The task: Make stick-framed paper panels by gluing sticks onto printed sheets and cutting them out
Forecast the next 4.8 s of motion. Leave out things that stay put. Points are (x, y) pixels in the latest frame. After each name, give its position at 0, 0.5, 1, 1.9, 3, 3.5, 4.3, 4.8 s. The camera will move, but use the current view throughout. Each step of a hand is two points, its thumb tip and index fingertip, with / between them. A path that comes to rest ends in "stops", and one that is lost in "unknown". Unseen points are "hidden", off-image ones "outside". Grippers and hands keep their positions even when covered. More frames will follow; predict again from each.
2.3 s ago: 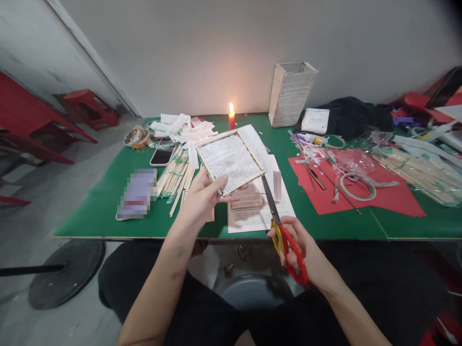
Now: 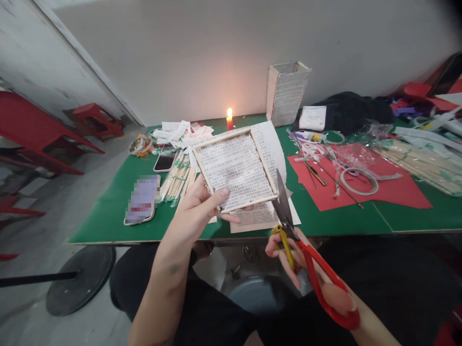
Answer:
red and yellow scissors: (297, 245) (300, 233) (299, 229) (299, 227) (297, 227) (303, 218) (289, 201) (304, 221)
stick-framed paper panel: (235, 171) (238, 173) (246, 179) (247, 181) (244, 182) (256, 192) (237, 175) (240, 175)
left hand: (233, 192)/(227, 163) (234, 193)/(232, 168) (239, 200)/(238, 174) (241, 201)/(235, 170) (242, 196)/(230, 161) (250, 207)/(248, 176) (228, 181)/(225, 175) (226, 167)/(222, 160)
right hand: (294, 249)/(277, 242) (313, 255)/(278, 233) (328, 258)/(271, 226) (291, 243)/(282, 226) (310, 248)/(282, 231) (326, 246)/(278, 220) (290, 207)/(283, 207) (338, 268)/(286, 230)

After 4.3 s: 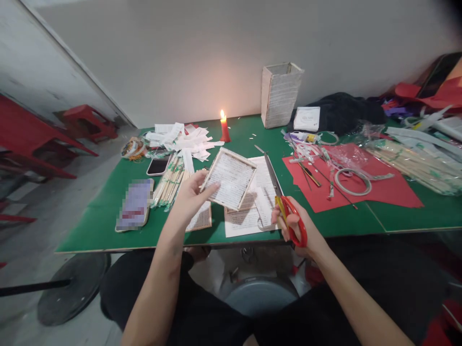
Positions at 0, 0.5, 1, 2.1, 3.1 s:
red and yellow scissors: (283, 205) (297, 225) (292, 232) (293, 230) hidden
stick-framed paper panel: (230, 179) (232, 180) (228, 178) (224, 181) (223, 192)
left hand: (221, 185)/(218, 179) (217, 173)/(213, 165) (213, 171)/(212, 165) (212, 171)/(215, 155) (209, 177)/(214, 159)
right hand: (284, 212)/(278, 211) (330, 275)/(280, 234) (329, 274)/(283, 239) (281, 240)/(284, 239) unknown

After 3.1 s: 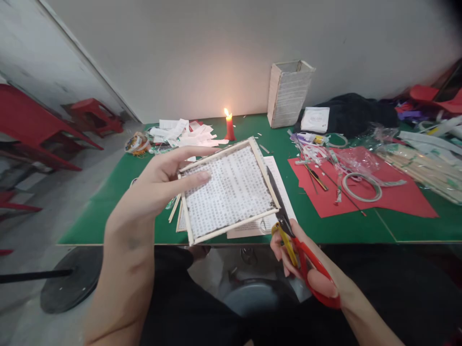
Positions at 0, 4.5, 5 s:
stick-framed paper panel: (228, 192) (245, 206) (243, 207)
left hand: (214, 176)/(219, 157) (234, 189)/(240, 171) (233, 189)/(237, 170)

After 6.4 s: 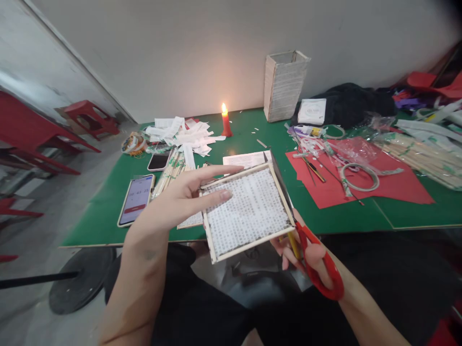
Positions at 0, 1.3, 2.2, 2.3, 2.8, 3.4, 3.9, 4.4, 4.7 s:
red and yellow scissors: hidden (295, 199) (307, 198) stops
stick-framed paper panel: (248, 211) (222, 184) (211, 186) (212, 188) (208, 191) (216, 193) (231, 204) (241, 201) (241, 209)
printed paper offcuts: hidden (265, 203) (265, 203) (265, 203) (268, 182) (265, 190) (260, 178) (261, 179) (277, 185)
left hand: (233, 193)/(242, 170) (216, 176)/(220, 167) (208, 179)/(211, 168) (207, 180)/(212, 169) (204, 185)/(210, 171) (211, 187)/(218, 174) (227, 197)/(233, 184) (238, 183)/(240, 176) (266, 183)/(258, 172)

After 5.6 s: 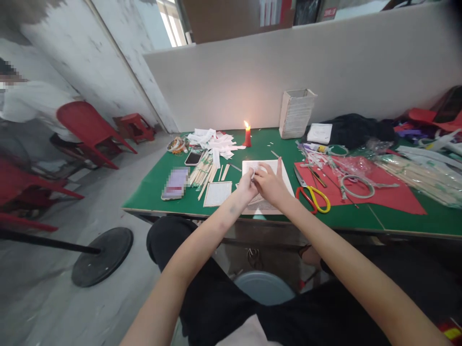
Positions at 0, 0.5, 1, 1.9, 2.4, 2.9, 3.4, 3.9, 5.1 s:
stick-framed paper panel: (251, 199) (253, 190) (252, 193) (282, 175) (282, 180) (272, 187) (275, 182) (282, 175) (283, 175)
stick-framed paper panel: (256, 172) (256, 172) (256, 172) (257, 177) (258, 176) (251, 171) (251, 162) (258, 154) (258, 155)
printed paper offcuts: (258, 172) (209, 150) hidden hidden hidden hidden hidden hidden hidden
left hand: (261, 162)/(266, 161) (214, 138)/(218, 149) (210, 122)/(203, 121) (245, 182)/(242, 179) (248, 181)/(243, 179) (244, 185)/(242, 179) (246, 176)/(245, 178) (251, 177)/(253, 176) (253, 180)/(255, 176)
right hand: (257, 181)/(247, 180) (270, 191)/(262, 189) (271, 188)/(270, 192) (293, 164)/(297, 164) (280, 177)/(279, 180) (273, 179)/(269, 183) (279, 174)/(274, 177) (279, 174)/(275, 174) (280, 175)/(277, 174)

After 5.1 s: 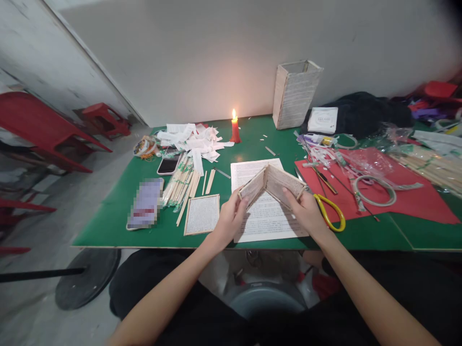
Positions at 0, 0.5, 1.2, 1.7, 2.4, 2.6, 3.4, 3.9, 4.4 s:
stick-framed paper panel: (284, 185) (284, 185) (290, 183) (291, 187) (288, 193) (288, 193) (292, 191) stops
stick-framed paper panel: (253, 186) (250, 186) (248, 186) (239, 185) (238, 196) (239, 197) (238, 186) (249, 190) (250, 190)
left hand: (247, 198)/(249, 190) (248, 201)/(247, 193) (245, 198)/(244, 190) (236, 190)/(232, 176) (230, 188)/(233, 188) (231, 190)/(231, 187) (231, 196)/(223, 191) (244, 201)/(247, 191) (246, 201)/(247, 190)
right hand: (282, 189)/(277, 183) (282, 189)/(277, 183) (289, 186)/(284, 178) (293, 186)/(291, 179) (290, 188)/(289, 182) (290, 188)/(289, 182) (295, 186)/(293, 179) stops

